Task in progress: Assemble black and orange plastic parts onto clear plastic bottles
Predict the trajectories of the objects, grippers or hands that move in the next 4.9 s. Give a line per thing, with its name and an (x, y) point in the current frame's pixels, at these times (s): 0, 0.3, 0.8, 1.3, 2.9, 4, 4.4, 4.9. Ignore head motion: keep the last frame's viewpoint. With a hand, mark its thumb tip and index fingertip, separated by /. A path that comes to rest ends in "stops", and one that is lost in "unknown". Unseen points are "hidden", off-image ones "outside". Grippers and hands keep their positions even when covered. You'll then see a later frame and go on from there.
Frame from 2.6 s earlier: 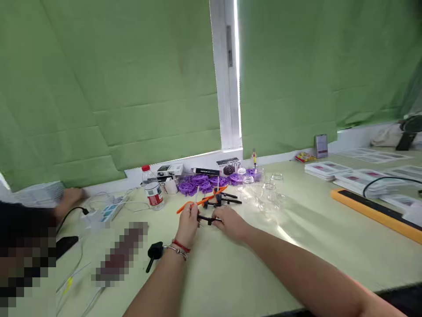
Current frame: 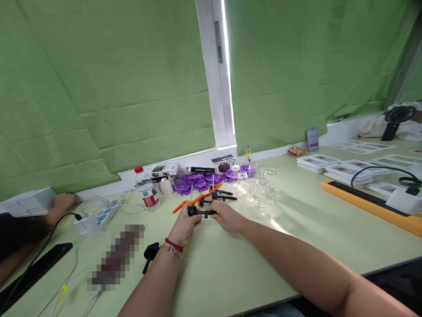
black knob assembly with metal rod and orange lever: (192, 211) (193, 209) (193, 199) (191, 203) (188, 206) (203, 222) (207, 227) (207, 228)
black L-shaped plastic handle: (208, 213) (210, 213) (206, 207) (204, 210) (230, 231) stops
left hand: (203, 216)/(197, 206) (201, 214)/(191, 199) (199, 206)/(194, 192) (206, 212)/(194, 194) (204, 212)/(185, 193) (196, 204)/(201, 211) (204, 209)/(208, 215) (204, 209)/(209, 216)
right hand: (213, 216)/(208, 215) (212, 215)/(207, 215) (208, 211)/(205, 210) (204, 213)/(209, 219) (219, 197)/(217, 199) (213, 218)/(213, 219) (209, 212)/(208, 216) (210, 216)/(207, 220)

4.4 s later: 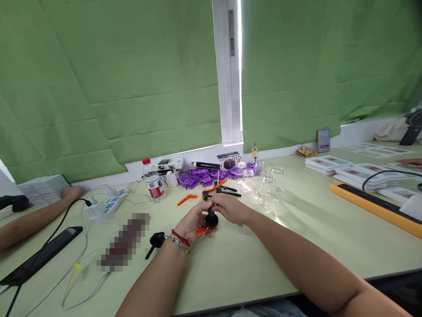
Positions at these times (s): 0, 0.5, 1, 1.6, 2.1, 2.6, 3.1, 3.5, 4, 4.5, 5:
right hand: (214, 207)/(212, 210) (215, 210)/(212, 214) (215, 210)/(212, 215) (213, 212)/(212, 215) (214, 216)/(212, 216) (215, 213)/(211, 217) (215, 218)/(213, 215) (215, 220)/(214, 215) (215, 219)/(214, 216) stops

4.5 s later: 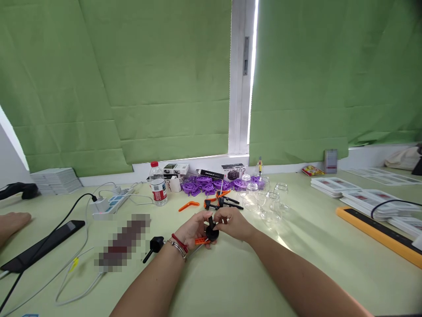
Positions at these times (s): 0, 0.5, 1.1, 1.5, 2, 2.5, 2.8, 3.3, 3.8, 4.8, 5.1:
black knob assembly with metal rod and orange lever: (212, 232) (212, 232) (211, 231) (205, 217) (206, 204) (227, 194) (225, 197) (225, 198) (231, 199) stops
orange angled plastic lever: (189, 204) (189, 204) (189, 204) (189, 204) (189, 204) (189, 204) (189, 204) (189, 204) (195, 204) (227, 214) (228, 214)
left hand: (211, 212)/(216, 223) (211, 212)/(216, 222) (209, 210)/(215, 222) (196, 199)/(209, 210) (222, 231)/(206, 195) (183, 203)/(171, 200) (189, 207)/(179, 203) (191, 207)/(183, 203) (195, 210)/(190, 207) (200, 221)/(192, 222) (164, 250)/(157, 246)
right hand: (215, 228)/(216, 225) (215, 226)/(216, 225) (213, 226)/(217, 230) (215, 216)/(217, 220) (213, 216)/(211, 224) (236, 201)/(236, 205) (238, 205)/(237, 209) (238, 208)/(237, 209) (236, 208)/(235, 206) (217, 208)/(215, 212) (219, 213)/(216, 213)

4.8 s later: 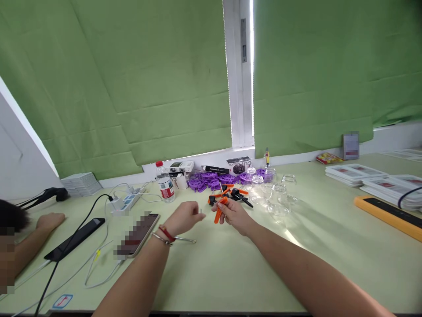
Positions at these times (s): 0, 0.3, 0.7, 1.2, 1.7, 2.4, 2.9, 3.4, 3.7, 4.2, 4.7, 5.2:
black knob with metal rod: (173, 239) (168, 235) (187, 214) (199, 226) (203, 227) (205, 228) (212, 237) (210, 240) (191, 222) (183, 220) stops
orange angled plastic lever: (221, 209) (225, 209) (219, 207) (221, 227) (224, 223) (223, 224) (205, 240) (197, 242) (162, 226) (142, 221) (148, 220) (151, 222)
left hand: (203, 216)/(196, 217) (171, 242)/(166, 238) (195, 219)/(189, 213) (208, 232)/(204, 222) (212, 233)/(209, 223) (215, 232)/(211, 222) (224, 246)/(222, 230) (211, 226)/(217, 229) (186, 213)/(193, 212) (176, 212)/(182, 212) stops
right hand: (218, 202)/(218, 206) (221, 207)/(219, 207) (219, 204)/(220, 203) (227, 217)/(225, 214) (229, 223)/(226, 211) (232, 215)/(228, 212) (219, 238)/(214, 228) (219, 239)/(214, 229) (220, 214)/(216, 197) (204, 225)/(204, 227) (202, 228)/(203, 228) (205, 236)/(206, 237)

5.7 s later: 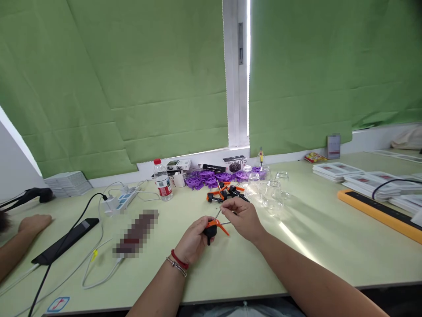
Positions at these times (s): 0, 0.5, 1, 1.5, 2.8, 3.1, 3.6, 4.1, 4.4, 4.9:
black L-shaped plastic handle: hidden hidden hidden hidden hidden hidden hidden (237, 216) (221, 216) (214, 216)
black knob with metal rod: (210, 231) (216, 234) (217, 226) (217, 228) (220, 218) (215, 216) (210, 213) (197, 206) (200, 206) (202, 206)
orange angled plastic lever: (217, 225) (223, 229) (224, 220) (224, 221) (226, 214) (216, 210) (215, 208) (201, 200) (202, 199) (206, 199)
small metal spring: (218, 214) (216, 219) (215, 212) (214, 211) (216, 207) (213, 206) hidden hidden hidden hidden
left hand: (209, 217)/(216, 220) (214, 219)/(221, 226) (213, 214)/(221, 216) (213, 214)/(221, 217) (221, 207)/(224, 209) (214, 205)/(219, 208) (209, 206)/(212, 205) (195, 203)/(197, 199) (197, 202)/(199, 199) (199, 203)/(201, 199)
right hand: (224, 210)/(222, 210) (220, 216)/(218, 216) (218, 208)/(217, 209) (216, 206)/(214, 207) (218, 204)/(218, 201) (219, 207)/(214, 208) (225, 199)/(218, 196) (238, 218)/(240, 215) (222, 219)/(224, 219) (214, 219)/(216, 220)

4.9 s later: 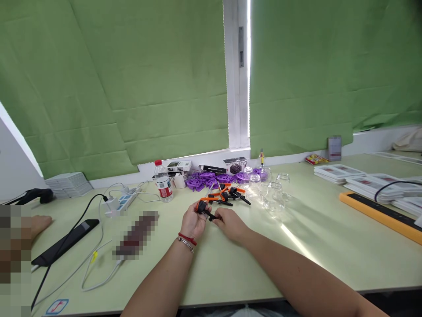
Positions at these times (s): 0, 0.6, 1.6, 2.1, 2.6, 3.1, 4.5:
black knob with metal rod: (202, 208) (203, 209) (207, 204) (209, 204) (209, 206) (206, 212) (209, 224)
orange angled plastic lever: (206, 200) (205, 200) (206, 198) (204, 204) (202, 213) (200, 222) (202, 233)
left hand: (200, 204)/(202, 200) (200, 206)/(200, 201) (222, 226)/(207, 191) (221, 228)/(208, 194) (223, 227)/(210, 195) (210, 208)/(208, 200) (206, 202)/(212, 213)
right hand: (215, 221)/(217, 222) (214, 221)/(216, 223) (215, 222)/(214, 219) (214, 218)/(217, 221) (214, 216)/(215, 220) (226, 206)/(224, 206) (218, 209)/(217, 211)

